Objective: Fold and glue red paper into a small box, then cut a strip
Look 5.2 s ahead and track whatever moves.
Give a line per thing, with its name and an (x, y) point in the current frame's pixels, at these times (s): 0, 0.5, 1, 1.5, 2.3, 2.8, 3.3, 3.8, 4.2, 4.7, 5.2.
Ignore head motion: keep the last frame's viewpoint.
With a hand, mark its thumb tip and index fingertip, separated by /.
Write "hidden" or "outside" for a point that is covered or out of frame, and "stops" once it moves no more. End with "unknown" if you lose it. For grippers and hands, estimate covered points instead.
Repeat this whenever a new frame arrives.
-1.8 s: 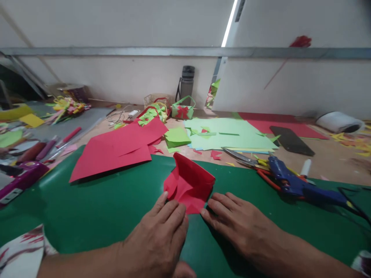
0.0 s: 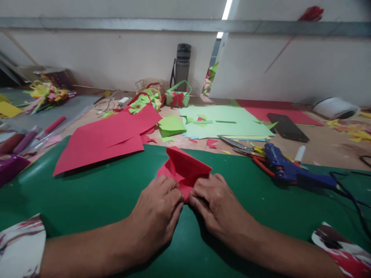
left hand: (182, 199)/(180, 209) (179, 213)/(185, 212) (182, 217)/(190, 207) (182, 219)/(188, 209) (185, 219)/(185, 211) (189, 225)/(187, 206) (185, 224)/(185, 214) (182, 221)/(184, 216) (186, 228)/(188, 211) (184, 224)/(181, 219) (167, 182)/(178, 173)
right hand: (192, 196)/(196, 209) (191, 194)/(198, 207) (191, 194)/(195, 206) (191, 194)/(195, 205) (209, 205)/(189, 202) (207, 218)/(192, 206) (206, 213)/(188, 206) (214, 215)/(194, 206) (215, 211)/(191, 203) (209, 215)/(193, 207) (198, 178)/(182, 171)

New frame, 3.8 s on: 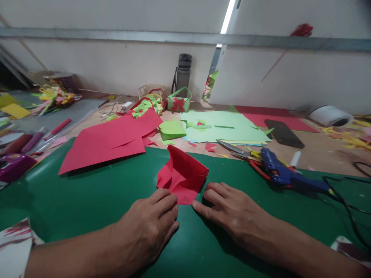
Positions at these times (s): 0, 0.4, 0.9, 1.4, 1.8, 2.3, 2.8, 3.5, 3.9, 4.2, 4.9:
folded red paper box: (183, 176) (182, 176) (183, 178) (182, 178) (212, 161) (213, 171) (214, 169) (210, 169) (207, 176) (207, 172) (204, 175)
left hand: (181, 220)/(183, 216) (184, 227)/(186, 211) (183, 223)/(179, 220) (167, 182)/(178, 174) (187, 160)/(173, 123) (205, 189)/(208, 133) (200, 178)/(191, 181) (206, 179)/(195, 186) (213, 176)/(200, 182) (207, 170)/(196, 173) (210, 177)/(205, 172)
right hand: (211, 217)/(192, 208) (212, 212)/(190, 204) (207, 216)/(191, 208) (196, 180)/(181, 173) (225, 163)/(217, 169) (228, 177)/(220, 183) (229, 167)/(225, 175) (219, 157)/(209, 155) (219, 157)/(212, 154) (228, 169)/(224, 158) (210, 174)/(206, 171)

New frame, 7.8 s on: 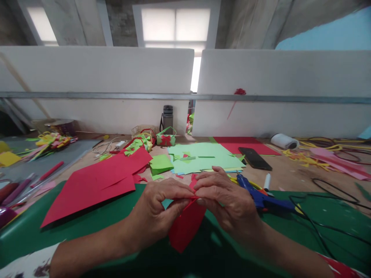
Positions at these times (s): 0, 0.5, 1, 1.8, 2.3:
left hand: (192, 200)/(201, 202) (189, 199)/(195, 199) (187, 201)/(193, 201) (187, 205)/(197, 213) (187, 198)/(190, 206)
right hand: (199, 196)/(195, 199) (200, 194)/(196, 199) (199, 196)/(197, 203) (206, 207)/(194, 209) (208, 199)/(201, 205)

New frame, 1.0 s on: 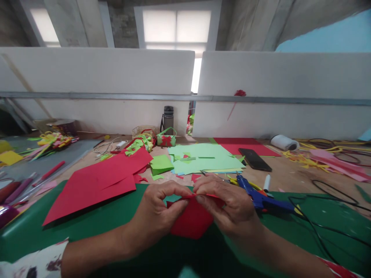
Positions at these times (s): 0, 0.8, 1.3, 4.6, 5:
folded red paper box: (191, 215) (189, 217) (187, 216) (171, 197) (172, 199)
blue hot glue gun: (260, 199) (260, 199) (260, 199) hidden (242, 225)
left hand: (187, 200)/(193, 201) (187, 204)/(197, 212) (187, 198)/(190, 206) (177, 218)/(179, 217) (178, 222)/(179, 221)
right hand: (199, 195)/(197, 202) (206, 206)/(194, 208) (207, 199)/(201, 205) unknown

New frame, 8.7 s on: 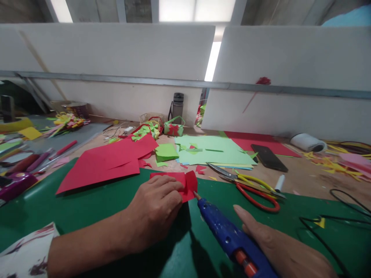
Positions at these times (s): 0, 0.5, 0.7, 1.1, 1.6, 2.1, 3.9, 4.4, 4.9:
folded red paper box: (177, 185) (177, 185) (177, 185) (192, 191) (199, 192) (196, 192) (200, 194) stops
blue hot glue gun: hidden (241, 235) (245, 218) (255, 177) (238, 181) (238, 181) (249, 188) (247, 188) (245, 188)
left hand: (181, 198)/(181, 207) (182, 199)/(181, 208) (181, 198)/(181, 207) (188, 197)/(193, 203) (195, 194)/(198, 201) (200, 191)/(201, 181) (206, 191)/(210, 199) (204, 195)/(212, 203) (208, 195)/(217, 203)

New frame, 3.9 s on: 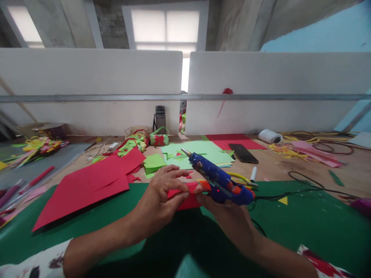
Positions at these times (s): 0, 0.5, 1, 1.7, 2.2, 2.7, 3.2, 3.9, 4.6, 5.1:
folded red paper box: (184, 195) (186, 194) (186, 195) (183, 207) (173, 209) (187, 211) (181, 216) (178, 218) (177, 215) (179, 216)
blue hot glue gun: (220, 181) (219, 182) (217, 182) (217, 163) (218, 161) (212, 180) (210, 183) (213, 177) (218, 174) (208, 173)
left hand: (188, 192)/(192, 198) (188, 195)/(195, 201) (190, 195)/(199, 200) (170, 188)/(180, 175) (178, 198)/(176, 190) (183, 205)/(180, 203) (186, 203)/(183, 207) (185, 205)/(190, 197) (188, 208)/(190, 193) (191, 209)/(191, 196)

